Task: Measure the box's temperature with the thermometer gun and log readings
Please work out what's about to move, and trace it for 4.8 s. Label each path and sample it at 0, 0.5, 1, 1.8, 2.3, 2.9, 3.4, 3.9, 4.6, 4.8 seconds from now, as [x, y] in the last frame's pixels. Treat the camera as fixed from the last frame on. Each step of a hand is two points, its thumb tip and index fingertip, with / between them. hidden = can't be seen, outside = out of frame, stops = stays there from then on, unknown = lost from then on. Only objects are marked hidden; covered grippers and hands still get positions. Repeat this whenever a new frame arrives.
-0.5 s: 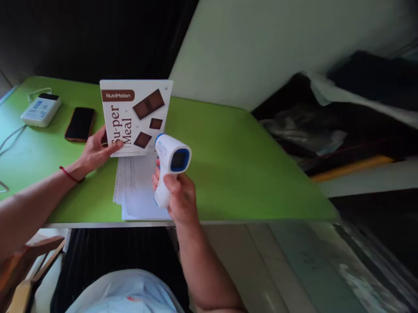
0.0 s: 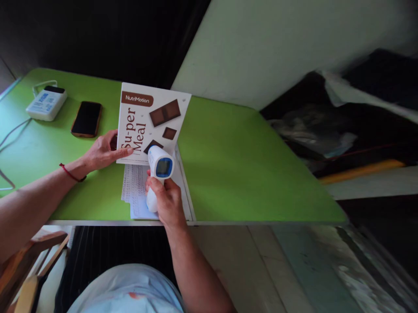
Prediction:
white and blue thermometer gun: [157, 174] [157, 174] [156, 175] [193, 166] [199, 172] stops
black pen: hidden hidden hidden [165, 177] [168, 168] [194, 203] [196, 212] [189, 213] stops
left hand: [136, 152]/[129, 142] [135, 156]/[127, 141] [135, 155]/[128, 141] [135, 141]/[124, 118] [135, 169]/[114, 130] [142, 191]/[122, 140] [144, 191]/[123, 141] stops
right hand: [148, 176]/[145, 180] [150, 175]/[144, 175] [146, 176]/[143, 180] [188, 168]/[192, 163] [170, 173]/[162, 162] [177, 202]/[175, 187] [156, 202]/[157, 204] stops

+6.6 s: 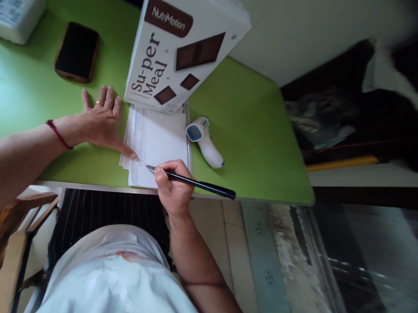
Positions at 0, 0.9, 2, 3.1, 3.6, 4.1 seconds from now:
white Super Meal box: [176, 54] [176, 54] [176, 54] [176, 54] [176, 54] [179, 33]
white and blue thermometer gun: [204, 141] [204, 141] [204, 141] hidden [197, 138] [211, 104]
black pen: [191, 182] [190, 181] [192, 158] [172, 134] [168, 138] [168, 138]
stack of white paper sheets: [157, 145] [157, 145] [157, 145] [156, 136] stops
left hand: [140, 159]/[120, 95] [139, 159]/[120, 94] [140, 157]/[124, 93] [136, 141]/[118, 93] [130, 112]/[110, 77] [149, 74]/[132, 51]
right hand: [158, 167]/[157, 174] [157, 166]/[156, 173] [170, 153]/[173, 142] [174, 127]/[157, 123] [182, 137]/[191, 126] [190, 109]/[189, 112]

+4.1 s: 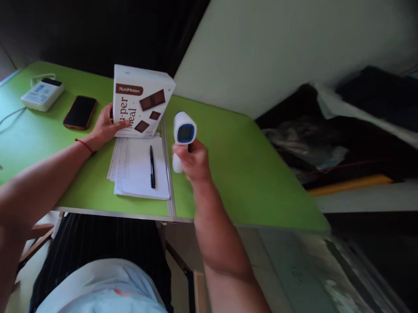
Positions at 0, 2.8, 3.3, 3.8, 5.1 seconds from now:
white and blue thermometer gun: [182, 142] [175, 154] [158, 159] stops
black pen: [152, 167] [152, 167] [152, 167] [171, 177] [164, 192]
right hand: [168, 145]/[170, 147] [172, 159]/[176, 158] [155, 162]/[158, 158] [157, 170]/[156, 160] [135, 183]/[139, 188]

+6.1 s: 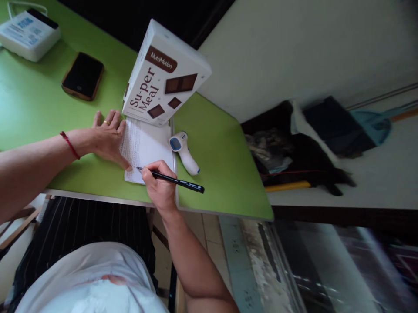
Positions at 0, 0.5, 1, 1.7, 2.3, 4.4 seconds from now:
white and blue thermometer gun: [184, 153] [184, 153] [184, 153] [184, 153] [184, 153] [166, 134]
black pen: [171, 179] [171, 179] [173, 179] [174, 178] [178, 179] [152, 158]
left hand: [133, 170]/[128, 120] [132, 170]/[125, 119] [135, 168]/[127, 118] [132, 169]/[125, 118] [133, 170]/[126, 119] [152, 98]/[134, 92]
right hand: [143, 168]/[145, 174] [143, 168]/[145, 174] [146, 166]/[148, 174] [146, 166]/[148, 173] [150, 165]/[151, 172] [154, 131]/[148, 139]

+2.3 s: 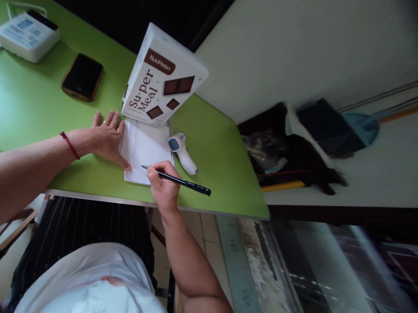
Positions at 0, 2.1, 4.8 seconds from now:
white Super Meal box: [163, 83] [168, 82] [161, 69]
white and blue thermometer gun: [182, 153] [162, 136] [180, 140]
black pen: [176, 179] [151, 159] [151, 159]
left hand: [132, 170]/[125, 120] [151, 99]/[133, 93] [141, 90]/[128, 77]
right hand: [149, 165]/[150, 173] [153, 132]/[147, 140] [173, 146]/[175, 142]

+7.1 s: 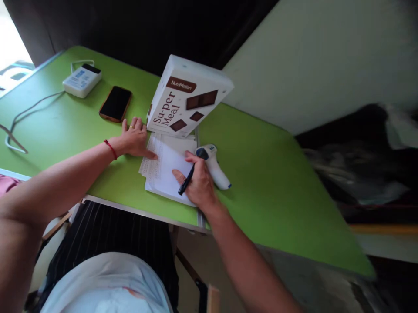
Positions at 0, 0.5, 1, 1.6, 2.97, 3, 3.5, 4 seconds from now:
black pen: [188, 177] [188, 178] [188, 171] [188, 176] [193, 189] stops
left hand: [158, 160]/[145, 125] [158, 160]/[153, 127] [157, 157]/[147, 120] [152, 174]/[147, 124] stops
right hand: [174, 169]/[182, 161] [172, 171]/[183, 161] [172, 167]/[181, 157] [165, 179]/[178, 159] [165, 178]/[166, 181] stops

